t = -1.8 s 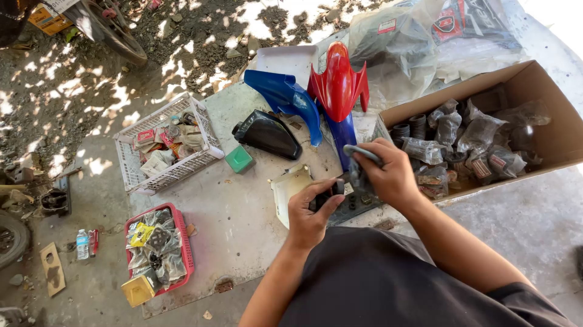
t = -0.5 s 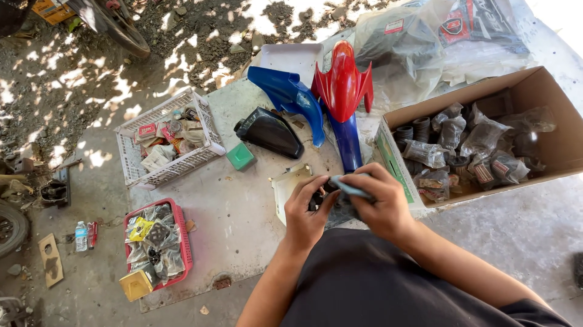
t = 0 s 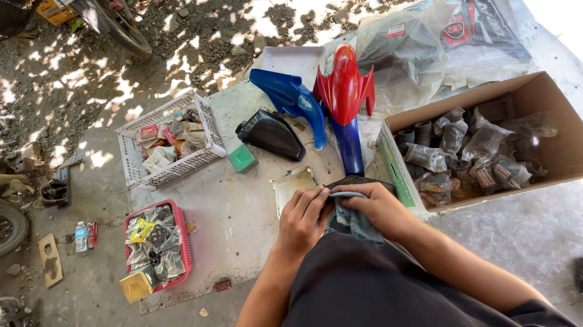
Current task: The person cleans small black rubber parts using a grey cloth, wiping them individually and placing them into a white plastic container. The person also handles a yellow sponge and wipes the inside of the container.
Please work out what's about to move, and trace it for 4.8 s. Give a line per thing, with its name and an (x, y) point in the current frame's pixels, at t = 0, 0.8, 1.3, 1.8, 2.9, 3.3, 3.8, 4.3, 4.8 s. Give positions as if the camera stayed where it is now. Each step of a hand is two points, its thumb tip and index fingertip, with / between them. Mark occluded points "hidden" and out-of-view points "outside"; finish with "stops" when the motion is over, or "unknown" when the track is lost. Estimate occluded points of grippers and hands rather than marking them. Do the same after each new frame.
grey cloth: (352, 216) (358, 189) (355, 185) (344, 194) (348, 186) (339, 196) (344, 203) (371, 214) (370, 212)
small black rubber rings: (322, 191) (321, 183) (322, 187) (314, 191) (315, 192) (314, 197) (319, 195) (340, 200) (337, 219)
left hand: (335, 198)/(328, 188) (325, 184)/(320, 169) (324, 186)/(323, 175) (329, 196)/(320, 179) (332, 196)/(319, 176) (328, 195)/(298, 162) (330, 195)/(308, 167) (353, 205)/(348, 195) (341, 212)/(340, 208)
right hand: (344, 204)/(329, 193) (363, 189)/(349, 168) (359, 187)/(344, 168) (355, 193)/(335, 176) (356, 187)/(338, 175) (348, 197)/(327, 196) (358, 198)/(339, 196) (354, 196)/(358, 204) (358, 194)/(363, 199)

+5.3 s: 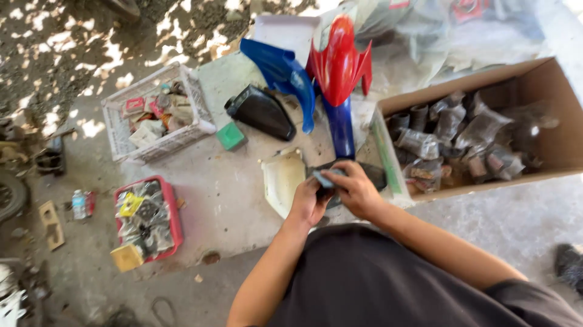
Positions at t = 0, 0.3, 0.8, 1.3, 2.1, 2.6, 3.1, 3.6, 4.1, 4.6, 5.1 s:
grey cloth: (328, 179) (343, 162) (348, 169) (346, 184) (329, 207) (320, 200) (321, 209) (365, 215) (364, 221) (358, 170) (338, 172)
small black rubber rings: (325, 193) (321, 182) (317, 185) (316, 189) (311, 201) (307, 194) (305, 190) (327, 200) (320, 191) (313, 181) (307, 177)
left hand: (322, 178)/(325, 176) (317, 170)/(317, 173) (323, 179)/(322, 169) (328, 188)/(327, 172) (316, 195)/(317, 183) (308, 185)/(310, 180) (301, 179)/(302, 181) (333, 190)/(331, 185) (334, 194)/(335, 198) (323, 182)/(320, 172) (312, 176)/(308, 169)
right hand: (337, 186)/(323, 174) (350, 157)/(337, 146) (355, 163)/(342, 151) (353, 173)/(343, 163) (325, 203)/(321, 196) (322, 204)/(310, 185) (326, 211)/(313, 195) (341, 189)/(344, 192) (348, 201)/(352, 202) (354, 172)/(351, 159) (333, 169)/(330, 159)

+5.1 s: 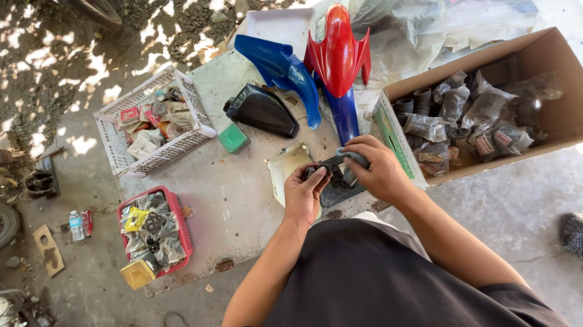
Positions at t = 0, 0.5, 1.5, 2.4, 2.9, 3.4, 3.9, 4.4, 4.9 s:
grey cloth: (352, 163) (340, 177) (328, 187) (348, 183) (342, 193) (344, 181) (341, 188) (347, 190) (357, 182)
small black rubber rings: (316, 173) (315, 182) (309, 181) (328, 186) (319, 178) (319, 176) (318, 179) (321, 181) (314, 182)
left hand: (322, 172)/(316, 165) (308, 174)/(318, 171) (314, 174)/(315, 166) (322, 175)/(325, 178) (314, 174)/(313, 170) (311, 176)/(317, 161) (312, 179)/(317, 165) (314, 179)/(321, 166) (323, 182)/(320, 167)
right hand: (346, 161)/(342, 151) (334, 178)/(330, 166) (324, 187)/(313, 173) (338, 180)/(334, 170) (346, 193)/(335, 180) (346, 172)/(335, 158) (346, 176)/(334, 169) (354, 174)/(337, 171) (356, 175)/(341, 170)

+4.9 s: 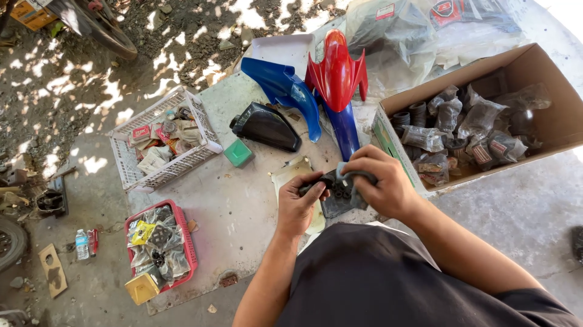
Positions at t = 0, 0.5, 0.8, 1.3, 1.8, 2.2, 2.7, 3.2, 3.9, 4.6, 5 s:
grey cloth: (356, 183) (339, 190) (365, 179) (373, 220) (362, 180) (330, 181) (347, 168) (350, 173) (378, 158) (348, 163) (330, 173)
small black rubber rings: (316, 186) (315, 192) (314, 191) (336, 220) (335, 195) (336, 192) (339, 187) (333, 180) (329, 183) (338, 182) (320, 177)
left hand: (325, 186)/(322, 173) (330, 193)/(331, 180) (326, 188)/(327, 179) (338, 211)/(340, 210) (337, 187)/(337, 183) (326, 182)/(328, 180) (330, 184)/(332, 184) (322, 176)/(324, 179) (328, 183)/(330, 169) (331, 183)/(335, 169) (313, 180)/(316, 168)
right hand: (355, 177)/(341, 172) (345, 185)/(335, 186) (348, 173)/(349, 173) (356, 203)/(357, 204) (362, 181)/(360, 168) (340, 188)/(328, 182) (357, 171)/(345, 161) (352, 181)/(341, 172) (386, 152)/(379, 135) (363, 165)/(343, 159) (342, 184)/(326, 178)

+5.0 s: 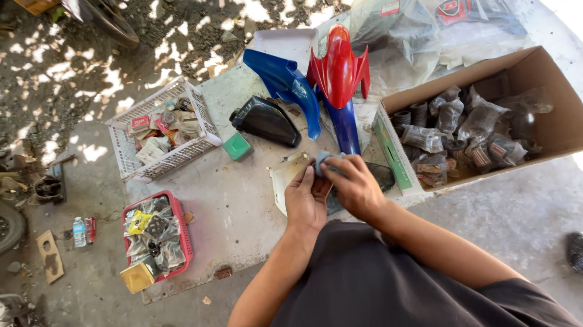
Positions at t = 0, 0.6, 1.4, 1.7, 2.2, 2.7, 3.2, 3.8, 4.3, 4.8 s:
grey cloth: (325, 163) (315, 166) (272, 193) (301, 195) (327, 180) (322, 187) (330, 198) (340, 212) (345, 203) (334, 182)
small black rubber rings: (316, 169) (297, 172) (272, 176) (283, 178) hidden hidden hidden (320, 210) (320, 203) (317, 197)
left hand: (309, 171)/(313, 160) (298, 174)/(302, 164) (269, 178)/(266, 172) (278, 180)/(277, 170) (319, 183)/(315, 173) (308, 190)/(310, 176) (313, 192)/(317, 187) (323, 202)/(324, 195) (321, 201)/(319, 190) (317, 196)/(315, 182)
right hand: (337, 175)/(321, 169) (329, 172)/(310, 169) (285, 199)/(268, 194) (310, 193)/(301, 181) (327, 182)/(318, 170) (323, 187)/(316, 170) (327, 194)/(325, 187) (338, 210)/(330, 195) (347, 200)/(340, 184) (336, 172)/(326, 161)

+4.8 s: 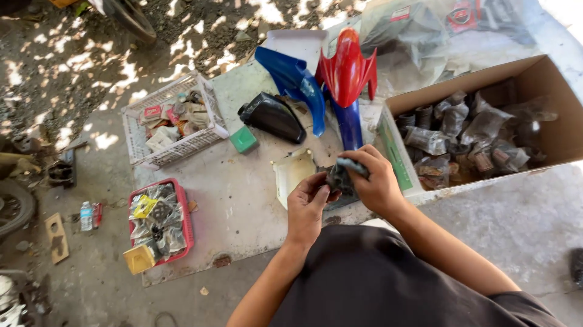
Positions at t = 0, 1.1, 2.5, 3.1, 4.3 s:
grey cloth: (345, 175) (356, 194) (373, 222) (370, 220) (359, 207)
small black rubber rings: (327, 189) (307, 180) hidden hidden hidden
black plastic tray-like cover: (344, 191) (344, 191) (344, 191) (344, 191) (360, 168)
left hand: (327, 188)/(326, 175) (314, 181)/(311, 174) (333, 208)/(329, 206) (334, 204)/(333, 204) (339, 158)/(340, 155)
right hand: (348, 166)/(338, 155) (343, 167)/(340, 173) (361, 213)/(362, 214) (359, 211)/(359, 211) (349, 191)/(353, 202)

